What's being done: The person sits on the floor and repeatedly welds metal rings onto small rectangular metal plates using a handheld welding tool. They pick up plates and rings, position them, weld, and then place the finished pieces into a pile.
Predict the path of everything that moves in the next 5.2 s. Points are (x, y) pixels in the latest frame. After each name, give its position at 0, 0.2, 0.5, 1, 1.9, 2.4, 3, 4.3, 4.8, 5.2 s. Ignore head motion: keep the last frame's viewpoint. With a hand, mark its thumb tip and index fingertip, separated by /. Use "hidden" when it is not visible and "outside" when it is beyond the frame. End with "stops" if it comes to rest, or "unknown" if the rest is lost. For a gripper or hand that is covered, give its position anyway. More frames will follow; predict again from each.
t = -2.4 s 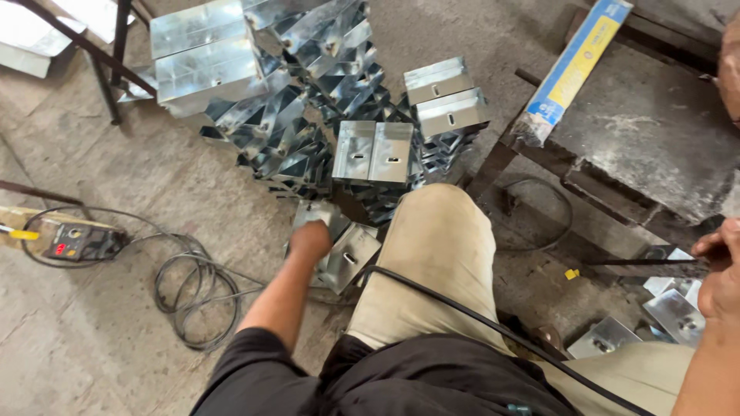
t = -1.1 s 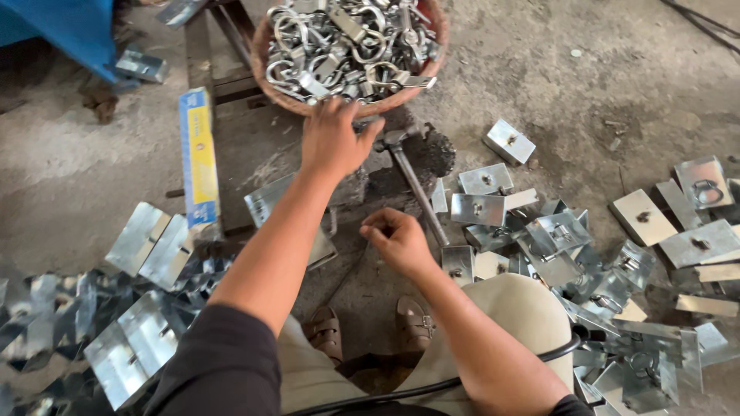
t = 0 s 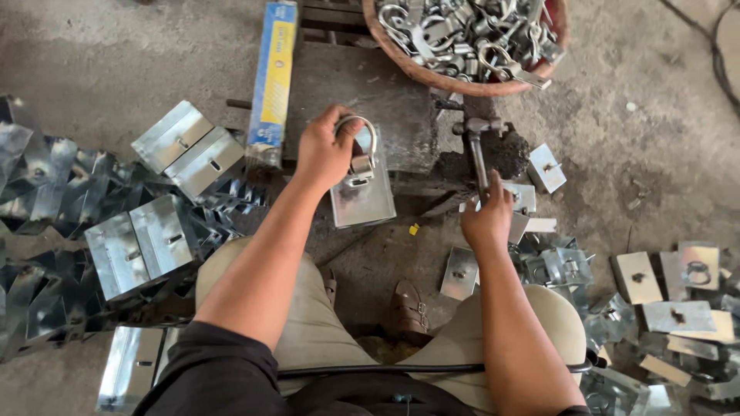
slotted rectangular metal plate: (361, 185) (360, 175) (363, 180) (371, 179) (369, 171) (363, 190) (378, 138) (366, 133) stops
metal ring with hinge tab: (358, 147) (362, 151) (361, 155) (368, 151) (365, 155) (366, 174) (397, 142) (365, 129) stops
ball-peen hammer: (478, 159) (478, 158) (472, 158) (449, 181) (418, 188) (478, 175) (508, 157) (488, 175) (480, 181) (480, 181)
black welding electrode holder: (592, 361) hidden hidden hidden hidden hidden hidden hidden (581, 361) (622, 311)
left hand: (362, 122)/(357, 120) (366, 132)/(363, 129) (371, 131)/(361, 130) (372, 127)/(367, 126) (368, 141)/(366, 127) (365, 158)/(363, 135) (373, 120)/(368, 112) (365, 139)/(359, 118) (364, 129)/(366, 123) (364, 127)/(364, 121)
right hand: (469, 201)/(496, 170) (483, 204)/(497, 175) (474, 207)/(487, 192) (457, 248)/(457, 232) (425, 237)/(441, 219) (486, 213)/(501, 204) (501, 210)/(517, 195) (489, 211)/(510, 193) (572, 339)/(581, 344) (601, 311)/(621, 296)

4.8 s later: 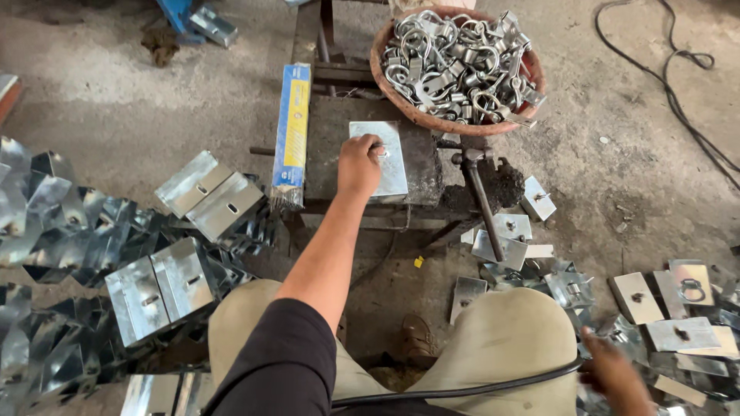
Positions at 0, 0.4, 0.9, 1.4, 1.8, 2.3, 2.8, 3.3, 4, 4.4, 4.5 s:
slotted rectangular metal plate: (379, 158) (381, 157) (383, 157) (386, 154) (385, 153) (386, 152) (385, 152) (383, 152) (383, 154) (365, 149) (361, 143)
metal ring with hinge tab: (379, 151) (381, 151) (383, 150) (385, 149) (386, 149) (387, 150) hidden hidden (384, 151) (366, 144) (361, 137)
black welding electrode holder: (595, 350) (626, 296) (512, 178) (442, 193) (440, 193) (439, 192) (436, 192) (439, 191) (468, 182) stops
left hand: (376, 150)/(377, 144) (376, 148)/(376, 142) (374, 147)/(376, 142) (376, 146)/(378, 141) (376, 145)/(378, 139) (378, 144)/(380, 140) (377, 144)/(379, 139) (369, 145)/(370, 138) (369, 153)/(349, 138) (392, 191)/(343, 163) (377, 176)/(336, 159)
right hand: (584, 332)/(592, 336) (607, 301)/(623, 285) (532, 181)/(507, 176) (417, 215)/(444, 189) (412, 217)/(440, 188) (411, 218)/(438, 188) (411, 218)/(438, 187) (413, 218)/(436, 185) (436, 199)/(466, 175) (435, 198)/(464, 175) (442, 199)/(468, 178)

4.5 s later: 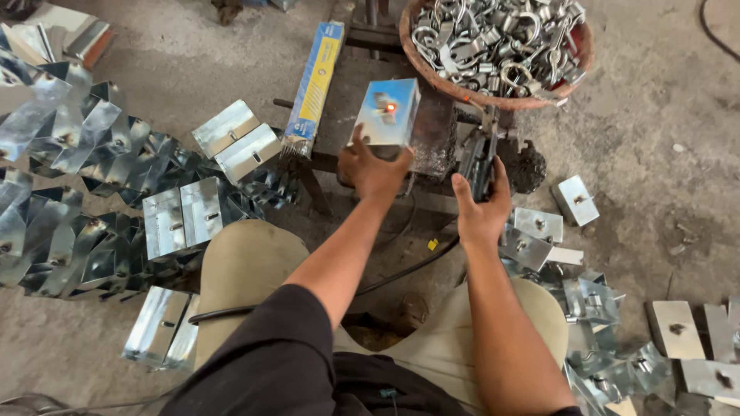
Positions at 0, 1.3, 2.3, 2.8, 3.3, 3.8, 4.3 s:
slotted rectangular metal plate: (386, 113) (422, 128) (408, 193) (425, 177) (415, 155) (377, 120) (379, 117)
metal ring with hinge tab: (387, 107) (424, 110) (413, 173) (435, 161) (412, 140) (394, 122) (399, 120)
ball-peen hammer: (506, 191) (506, 191) (506, 191) (506, 191) (506, 191) (497, 162) (459, 96)
black welding electrode holder: (480, 159) (549, 181) (595, 373) stops
left hand: (398, 149)/(361, 128) (369, 164)/(431, 174) (350, 209)/(414, 231) (363, 189)/(421, 216) (413, 142)/(417, 153) (374, 83)/(377, 90) (378, 82)/(374, 91)
right hand: (456, 176)/(494, 158) (566, 184)/(547, 186) (622, 327)/(641, 329) (483, 156)/(488, 154) (413, 184)/(444, 174) (495, 192)/(513, 172) (461, 167)/(479, 154)

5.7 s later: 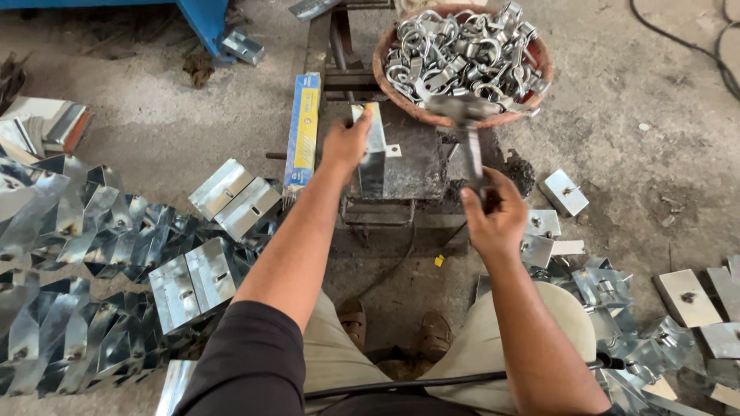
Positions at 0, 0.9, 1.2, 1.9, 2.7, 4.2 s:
slotted rectangular metal plate: (370, 148) (387, 174) (409, 206) (407, 203) (408, 220) (378, 164)
metal ring with hinge tab: (390, 150) (373, 180) (393, 209) (397, 204) (393, 217) (380, 162)
ball-peen hammer: (471, 150) (514, 173) (518, 181) (450, 225) (488, 195) (489, 197)
black welding electrode holder: (610, 363) (610, 363) hidden hidden hidden (656, 248)
left hand: (367, 112)/(358, 126) (358, 179)/(342, 160) (374, 204)/(362, 184) (382, 197)/(368, 177) (377, 207)/(372, 182) (342, 192)/(340, 181)
right hand: (466, 189)/(480, 173) (503, 192)/(506, 192) (510, 193)/(520, 187) (449, 241)/(454, 239) (497, 224)/(504, 201) (649, 247)/(651, 240)

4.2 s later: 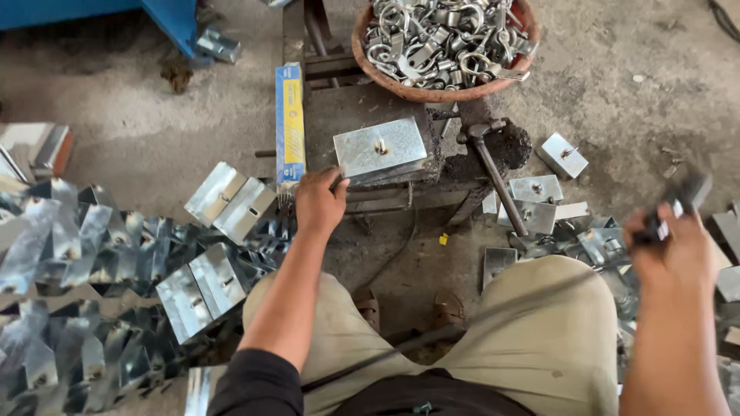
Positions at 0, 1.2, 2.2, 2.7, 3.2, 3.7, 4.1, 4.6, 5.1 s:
black welding electrode holder: (671, 210) (430, 173) (429, 173) (429, 172) (426, 171) (437, 150) (344, 184) (341, 189) (335, 189)
left hand: (345, 181)/(342, 170) (342, 185)/(338, 177) (342, 185)/(337, 178) (343, 184)/(339, 176) (360, 190)/(356, 183) (405, 251)/(406, 234) (402, 268)/(405, 242) (403, 261)/(408, 233) (403, 259)/(408, 231)
right hand: (662, 209)/(664, 202) (419, 196)/(430, 174) (417, 198)/(428, 175) (418, 198)/(428, 175) (419, 199)/(427, 177) (453, 173)/(445, 157) (396, 212)/(396, 190) (401, 208)/(403, 187) (402, 206)/(404, 185)

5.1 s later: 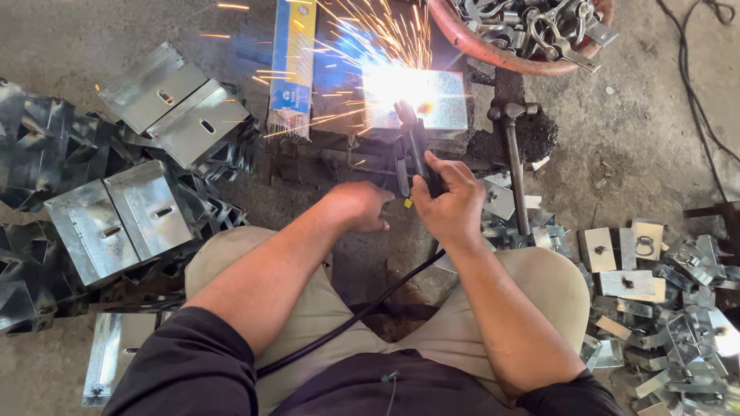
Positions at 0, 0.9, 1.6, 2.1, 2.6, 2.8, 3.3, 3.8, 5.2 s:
slotted rectangular metal plate: (414, 102) (414, 102) (414, 102) (406, 91) (470, 147) (508, 180) outside hidden hidden
metal ring with hinge tab: (420, 98) (420, 98) (420, 98) (406, 86) (478, 149) (518, 184) outside hidden hidden
black welding electrode holder: (416, 158) (415, 159) (544, 137) (652, 306) (624, 330) (633, 343) (656, 357) hidden hidden
left hand: (385, 231)/(391, 198) (385, 227)/(390, 196) (398, 207)/(395, 182) (355, 125)/(362, 33) unknown
right hand: (419, 178)/(429, 155) (422, 177)/(434, 152) (540, 165)/(550, 127) (626, 286)/(606, 280) (545, 295)/(516, 295) (545, 306)/(523, 309) (559, 330)/(552, 330) (625, 270)/(620, 270) (480, 172)/(480, 169)

